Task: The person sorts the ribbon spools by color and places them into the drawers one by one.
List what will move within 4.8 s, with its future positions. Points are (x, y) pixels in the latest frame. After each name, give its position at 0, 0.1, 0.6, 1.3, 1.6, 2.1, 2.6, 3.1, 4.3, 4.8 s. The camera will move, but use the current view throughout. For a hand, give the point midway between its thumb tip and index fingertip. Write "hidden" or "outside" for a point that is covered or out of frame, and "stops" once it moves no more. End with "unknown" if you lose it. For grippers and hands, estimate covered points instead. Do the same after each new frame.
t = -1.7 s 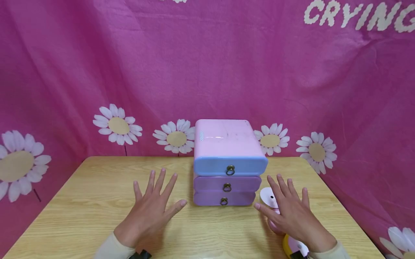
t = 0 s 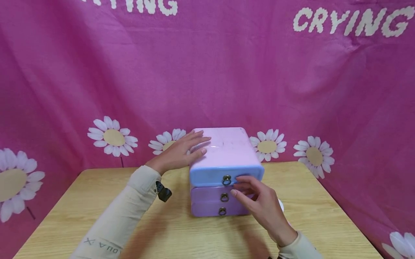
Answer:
blue drawer with ring pull: (226, 176) (226, 176) (226, 176) (226, 177) (226, 177) (226, 177) (226, 180) (227, 184) (229, 192) (230, 196)
right hand: (234, 184) (234, 183) (232, 184) (228, 181) (228, 182) (228, 182) (231, 184) (230, 189) (233, 198) (235, 204)

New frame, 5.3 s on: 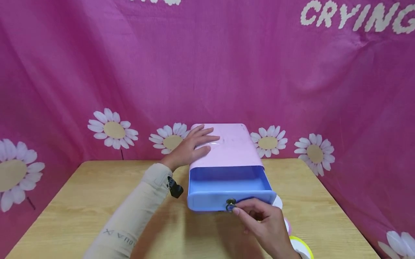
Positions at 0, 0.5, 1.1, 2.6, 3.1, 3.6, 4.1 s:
right hand: (236, 206) (237, 212) (237, 218) (265, 213) (269, 200) stops

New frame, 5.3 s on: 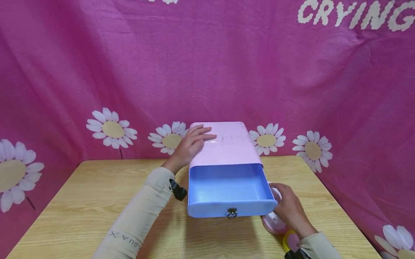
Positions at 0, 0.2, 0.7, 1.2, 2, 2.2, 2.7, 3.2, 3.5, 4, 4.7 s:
white ribbon spool: (276, 194) (275, 189) (277, 183) (281, 175) (282, 170) (279, 170) (268, 170) (255, 174) (248, 176) (238, 181) (235, 184)
right hand: (268, 191) (270, 190) (274, 183) (277, 175) (279, 175) (277, 177) (269, 178) (256, 181) (249, 183) (241, 184) (237, 186)

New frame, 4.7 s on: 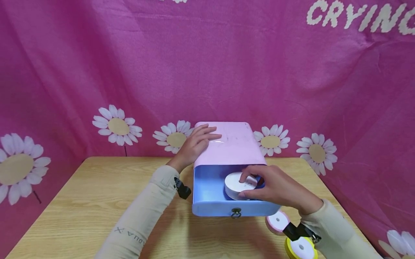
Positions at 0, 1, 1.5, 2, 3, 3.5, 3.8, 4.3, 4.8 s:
white ribbon spool: (241, 185) (238, 183) (236, 182) (232, 182) (237, 182) stops
right hand: (242, 186) (239, 187) (239, 185) (239, 182) (268, 206) (253, 217) (247, 219) (242, 218) (240, 215)

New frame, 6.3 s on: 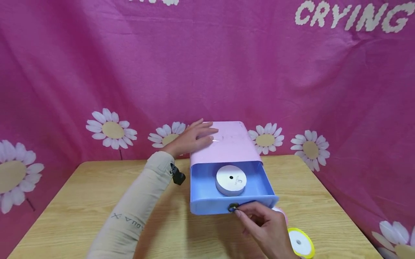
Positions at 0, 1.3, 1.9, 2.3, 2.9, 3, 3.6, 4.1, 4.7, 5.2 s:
blue drawer with ring pull: (233, 201) (232, 185) (230, 179) (228, 175) (227, 171) stops
right hand: (238, 209) (236, 191) (233, 185) (231, 180) (230, 175) (230, 175) (230, 175) (232, 180) (233, 189) (230, 191)

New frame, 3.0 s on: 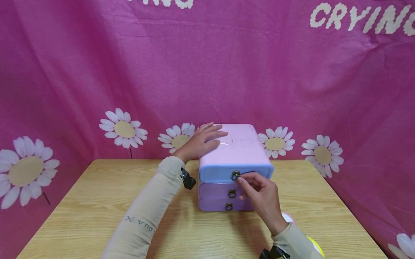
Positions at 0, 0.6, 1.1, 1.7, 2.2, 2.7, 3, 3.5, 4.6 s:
right hand: (240, 178) (240, 178) (241, 183) (241, 192) (238, 194) (237, 195) (237, 196) (237, 195) (237, 198)

